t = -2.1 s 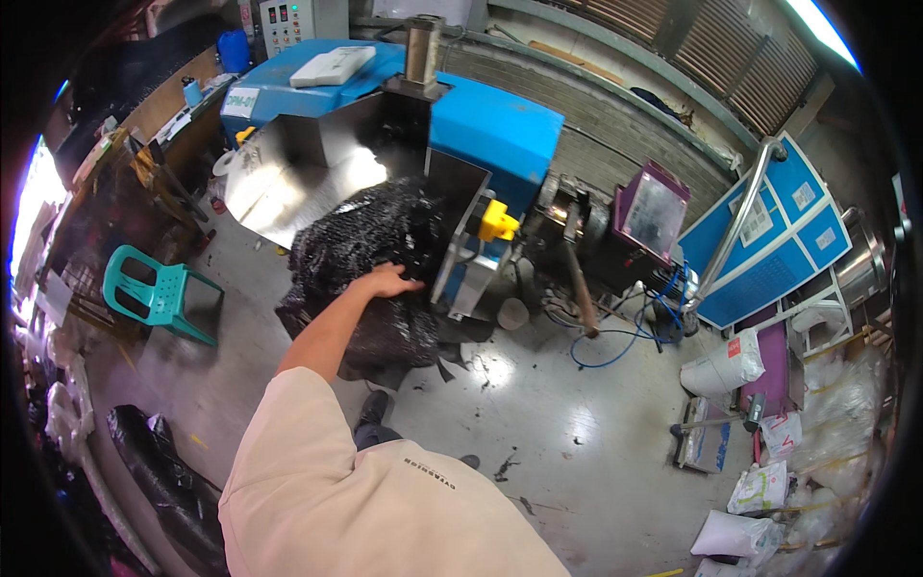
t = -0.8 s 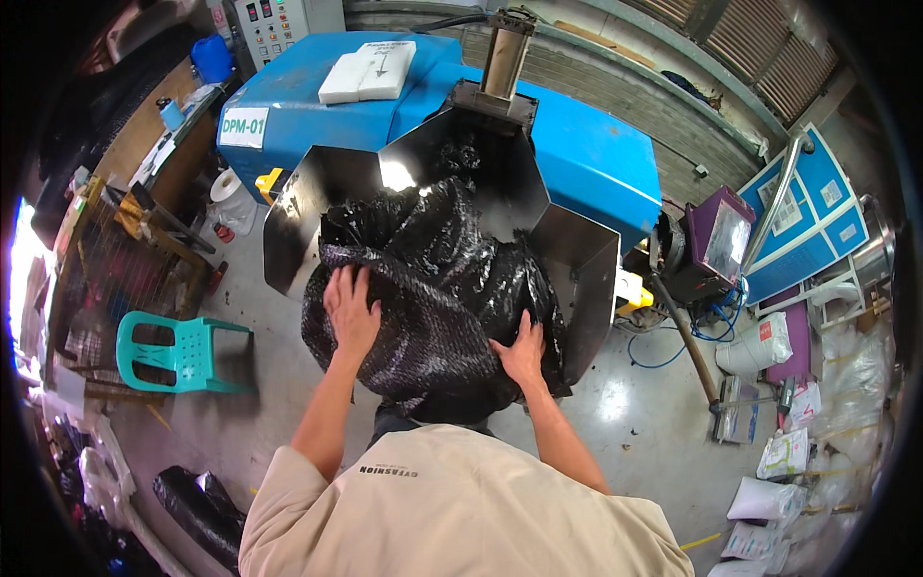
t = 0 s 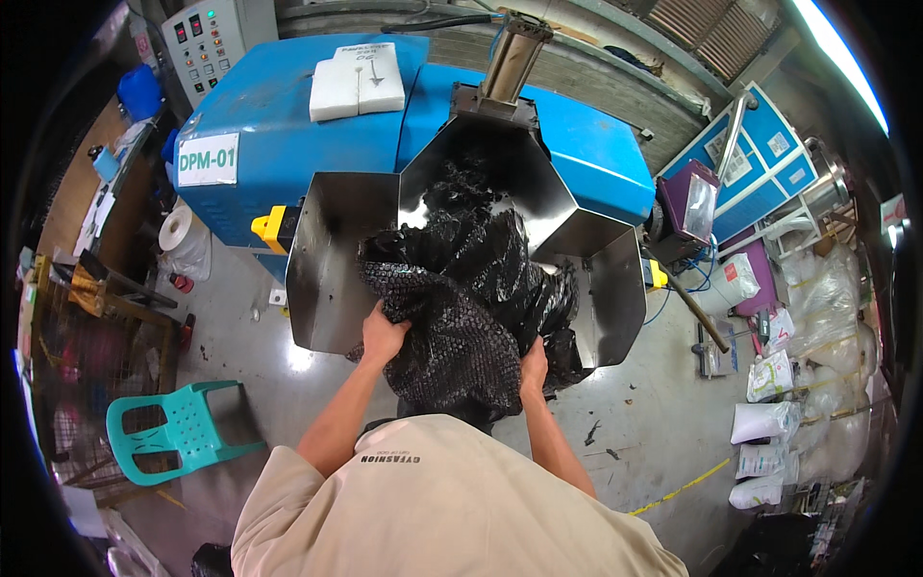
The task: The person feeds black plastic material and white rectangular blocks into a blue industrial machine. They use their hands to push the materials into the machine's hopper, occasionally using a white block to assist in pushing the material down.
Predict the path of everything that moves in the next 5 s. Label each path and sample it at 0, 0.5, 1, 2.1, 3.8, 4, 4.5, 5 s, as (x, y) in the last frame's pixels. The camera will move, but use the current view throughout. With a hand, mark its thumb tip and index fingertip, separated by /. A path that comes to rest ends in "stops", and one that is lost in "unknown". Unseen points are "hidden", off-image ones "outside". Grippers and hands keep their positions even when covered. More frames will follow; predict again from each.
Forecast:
black plastic bubble wrap bundle: (466, 300) (502, 278) (476, 260) (459, 263) stops
left hand: (404, 323)/(388, 299) (428, 232)/(428, 215) (471, 269)/(445, 215) (437, 311)/(421, 281) stops
right hand: (514, 352)/(535, 332) (576, 373)/(590, 343) (532, 296)/(547, 287) (477, 347)/(509, 326) stops

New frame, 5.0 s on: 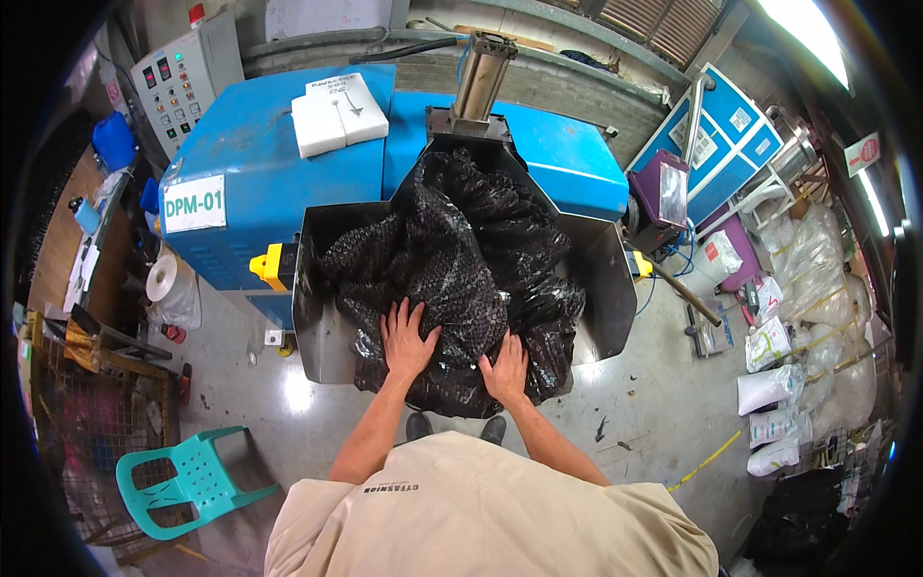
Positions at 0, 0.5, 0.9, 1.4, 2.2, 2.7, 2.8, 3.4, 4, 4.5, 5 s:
black plastic bubble wrap bundle: (457, 283) (462, 295) (458, 295) (455, 294) (454, 298) (458, 297) (457, 294) (454, 291) (467, 343) (508, 320) (481, 332)
left hand: (438, 330)/(420, 305) (448, 380)/(436, 350) (442, 368)/(430, 343) (433, 367)/(410, 341) (404, 378)/(348, 365) (391, 346)/(368, 330) (387, 336)/(370, 323) (445, 299)/(421, 268) (395, 407)/(412, 420) (395, 422)/(382, 415) (486, 316)/(454, 296)
right hand: (483, 359)/(511, 330) (507, 387)/(526, 361) (485, 375)/(495, 350) (483, 381)/(497, 350) (488, 383)/(500, 343) (522, 326)/(529, 312) (510, 328)/(524, 305) (446, 333)/(442, 317) (547, 309)/(530, 290) (631, 250)/(631, 240) (619, 304)/(618, 212)

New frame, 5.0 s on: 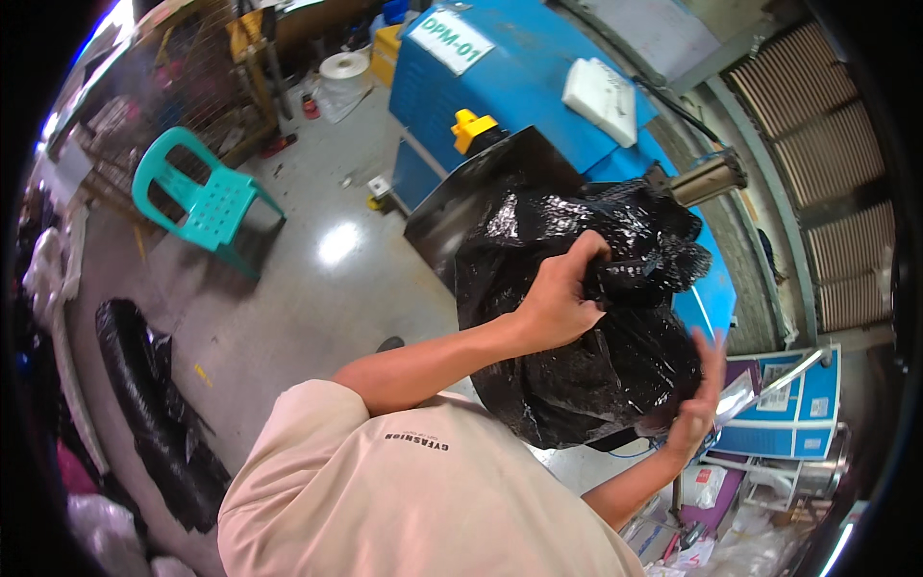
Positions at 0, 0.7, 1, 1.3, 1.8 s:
black plastic bubble wrap bundle: (584, 310) (646, 324) (654, 318) (652, 317) (669, 327)
left hand: (603, 301)/(605, 263) (607, 272)/(597, 204) (644, 346)/(679, 287) (649, 366)/(690, 341) (716, 331)/(753, 286)
right hand: (682, 387)/(726, 336) (672, 401)/(688, 389) (676, 396)/(698, 392) (672, 405)/(704, 410) (606, 420)/(664, 407)

